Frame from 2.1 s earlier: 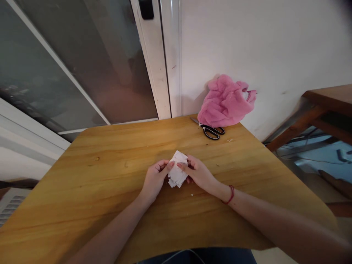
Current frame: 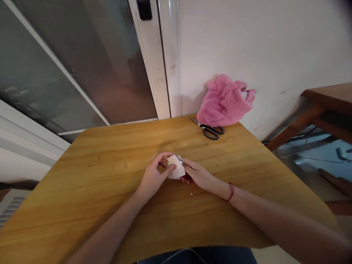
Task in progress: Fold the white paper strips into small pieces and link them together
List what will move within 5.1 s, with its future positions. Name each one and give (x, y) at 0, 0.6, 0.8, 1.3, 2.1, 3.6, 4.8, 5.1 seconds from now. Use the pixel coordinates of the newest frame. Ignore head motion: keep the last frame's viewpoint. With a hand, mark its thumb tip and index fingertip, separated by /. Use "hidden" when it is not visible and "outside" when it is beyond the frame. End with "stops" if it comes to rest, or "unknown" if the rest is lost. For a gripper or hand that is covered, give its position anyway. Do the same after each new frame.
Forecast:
left hand: (174, 166)/(173, 155) (174, 164)/(174, 156) (177, 167)/(177, 158) (175, 164)/(175, 161) (172, 162)/(171, 159) stops
right hand: (180, 165)/(179, 173) (178, 164)/(180, 170) (179, 161)/(183, 170) (180, 160)/(183, 170) (181, 165)/(182, 176) (184, 155)/(189, 170) (182, 159)/(184, 169) (180, 163)/(183, 166)

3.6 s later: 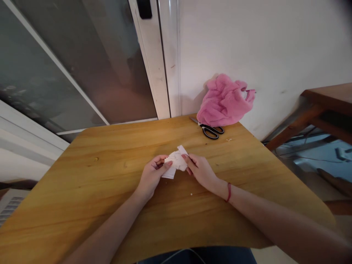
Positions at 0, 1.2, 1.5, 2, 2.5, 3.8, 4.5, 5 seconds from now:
left hand: (172, 162)/(170, 158) (173, 162)/(168, 161) (174, 163)/(171, 159) (173, 163)/(171, 160) (173, 163)/(170, 152) (174, 165)/(174, 166) (176, 170)/(177, 166) (175, 169)/(175, 169)
right hand: (183, 155)/(189, 170) (182, 158)/(184, 169) (180, 163)/(182, 166) (180, 163)/(181, 166) (178, 164)/(179, 168) (181, 167)/(182, 166) (181, 168)/(179, 164) (181, 165)/(178, 162)

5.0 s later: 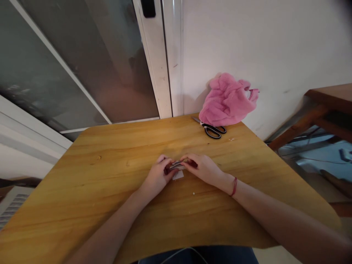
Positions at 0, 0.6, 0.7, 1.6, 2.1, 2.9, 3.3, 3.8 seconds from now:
small white paper piece: (178, 175) (178, 175) (178, 175) (178, 175) (178, 175) (176, 161) hidden hidden
left hand: (177, 169)/(177, 168) (178, 169)/(177, 166) (177, 169)/(177, 167) (177, 169)/(178, 164) (174, 167)/(170, 160) (171, 161)/(173, 162) (172, 162)/(175, 159) (173, 164)/(174, 165)

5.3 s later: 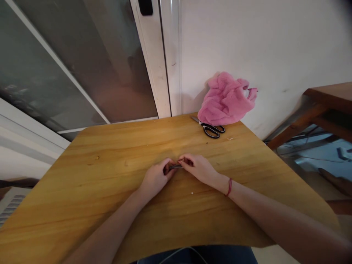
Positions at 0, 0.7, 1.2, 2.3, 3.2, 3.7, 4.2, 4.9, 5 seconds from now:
left hand: (175, 169)/(174, 168) (175, 168)/(173, 170) (175, 166)/(175, 166) (170, 161)/(176, 162) (171, 162)/(174, 161) (173, 164)/(174, 166) (175, 164)/(175, 161) (179, 166)/(177, 166) (178, 165)/(177, 165)
right hand: (181, 162)/(179, 162) (180, 162)/(179, 162) (182, 168)/(180, 166) (181, 169)/(178, 165) (181, 166)/(178, 164) (179, 165)/(182, 168) (179, 164)/(183, 171) stops

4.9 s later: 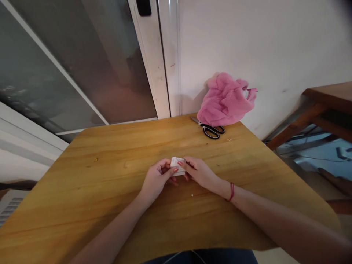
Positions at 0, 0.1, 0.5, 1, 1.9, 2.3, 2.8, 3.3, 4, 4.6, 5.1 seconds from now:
stack of white paper pieces: (178, 166) (178, 167) (176, 166) (176, 165) (179, 162) (178, 163) (178, 162) (178, 161) (178, 160) (173, 161) (172, 163)
left hand: (179, 168)/(177, 167) (178, 167)/(177, 166) (175, 164)/(175, 165) (174, 164)/(173, 168) (176, 164)/(177, 163) (174, 164)/(174, 169) (174, 164)/(173, 168) (174, 164)/(174, 167) (175, 164)/(176, 162) (171, 161)/(172, 160) (173, 163)/(171, 165)
right hand: (179, 162)/(184, 172) (179, 163)/(183, 172) (178, 164)/(180, 171) (178, 165)/(177, 171) (179, 163)/(181, 169) (179, 163)/(180, 169) (181, 161)/(182, 168) (182, 158)/(183, 165) (180, 160)/(183, 170) (180, 160)/(183, 172) (178, 166)/(181, 176)

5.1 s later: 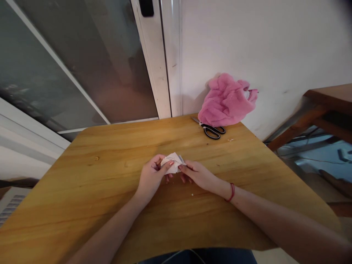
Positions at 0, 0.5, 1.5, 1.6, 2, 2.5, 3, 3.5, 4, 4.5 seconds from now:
stack of white paper pieces: (173, 163) (173, 159) (179, 169) (179, 169) (178, 167) (174, 165) (177, 165) (178, 168) (178, 166) (179, 171)
left hand: (174, 163)/(171, 165) (167, 156)/(165, 158) (174, 165)/(176, 161) (175, 163)/(177, 162) (178, 165)/(178, 164) (174, 161)/(172, 164) (175, 163)/(175, 163) (180, 166)/(180, 170) (171, 159)/(178, 160) (176, 164)/(179, 164)
right hand: (179, 166)/(181, 176) (182, 160)/(183, 173) (179, 165)/(191, 181) (179, 164)/(191, 181) (180, 163)/(190, 178) (181, 162)/(189, 176) (180, 161)/(185, 173) (182, 163)/(183, 169) (182, 161)/(185, 168) (179, 168)/(188, 176)

